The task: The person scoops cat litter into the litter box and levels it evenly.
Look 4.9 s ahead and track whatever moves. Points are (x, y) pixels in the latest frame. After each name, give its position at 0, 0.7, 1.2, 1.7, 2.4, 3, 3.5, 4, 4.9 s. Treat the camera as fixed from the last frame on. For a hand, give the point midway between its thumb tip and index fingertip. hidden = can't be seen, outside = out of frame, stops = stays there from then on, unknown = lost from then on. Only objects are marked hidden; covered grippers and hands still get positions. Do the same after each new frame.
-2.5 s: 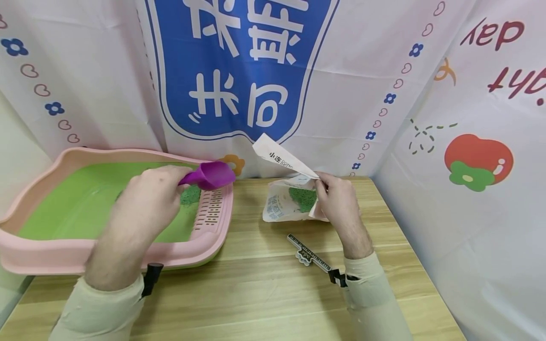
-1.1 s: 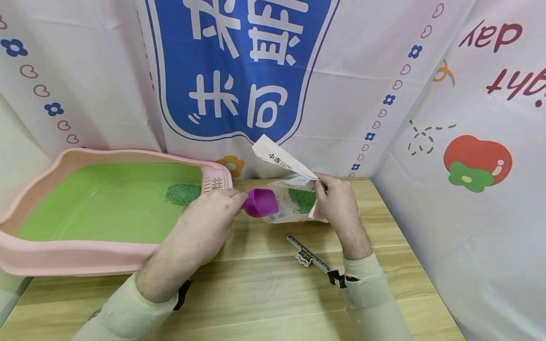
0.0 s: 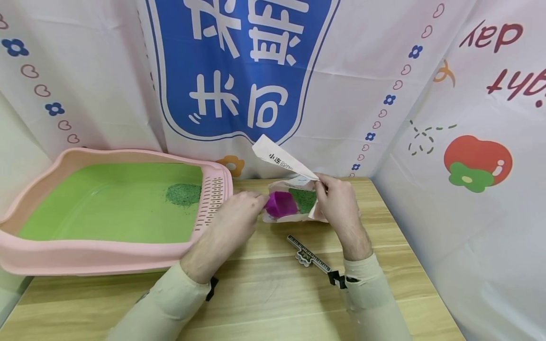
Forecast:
purple plastic scoop: (278, 205) (285, 205) (288, 204) (291, 202) stops
left hand: (254, 205) (261, 207) (264, 206) (271, 205) (278, 205) (271, 208) (274, 203) (276, 202) (271, 202)

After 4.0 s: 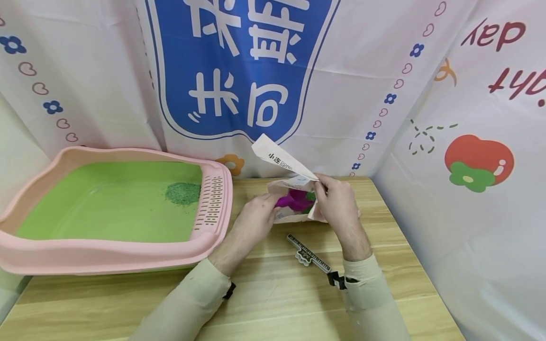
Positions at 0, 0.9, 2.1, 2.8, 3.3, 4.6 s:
purple plastic scoop: (293, 201) (295, 201) (285, 200) (274, 200) (268, 199) (263, 201)
left hand: (276, 202) (270, 202) (256, 198) (243, 198) (235, 196) (230, 197)

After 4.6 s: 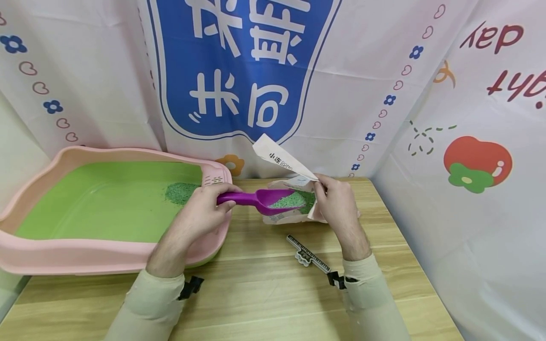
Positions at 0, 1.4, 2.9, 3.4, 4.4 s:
purple plastic scoop: (264, 201) (233, 176) (180, 167) (166, 175) (153, 183)
left hand: (230, 197) (198, 176) (147, 173) (131, 182) (118, 188)

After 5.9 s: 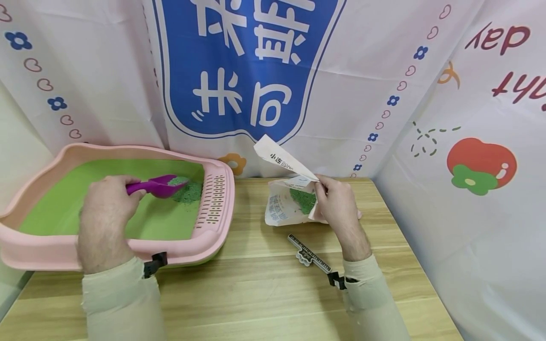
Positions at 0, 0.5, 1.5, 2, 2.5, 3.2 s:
purple plastic scoop: (157, 187) (160, 189) (159, 190) (163, 188) (163, 186) (170, 175)
left hand: (134, 188) (137, 188) (137, 189) (142, 187) (141, 180) (151, 167)

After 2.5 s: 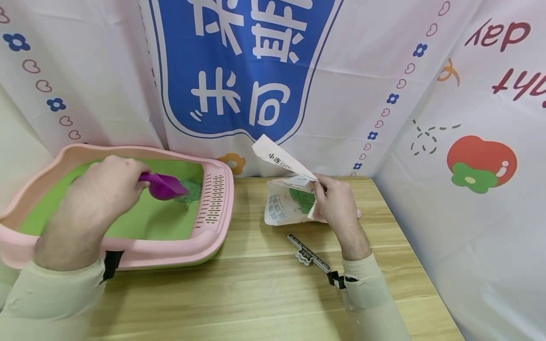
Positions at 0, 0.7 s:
purple plastic scoop: (161, 186) (169, 175)
left hand: (139, 181) (150, 168)

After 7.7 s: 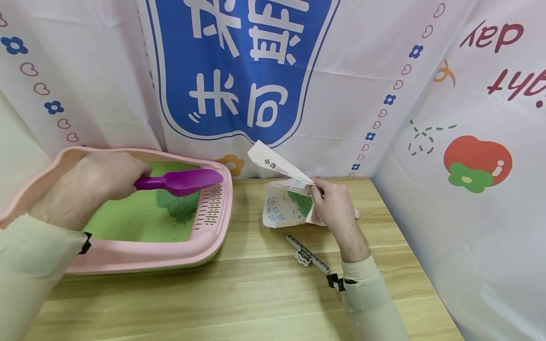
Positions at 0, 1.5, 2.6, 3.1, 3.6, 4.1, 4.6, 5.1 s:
purple plastic scoop: hidden (244, 226) (268, 264) (266, 275) (269, 274) (264, 270) stops

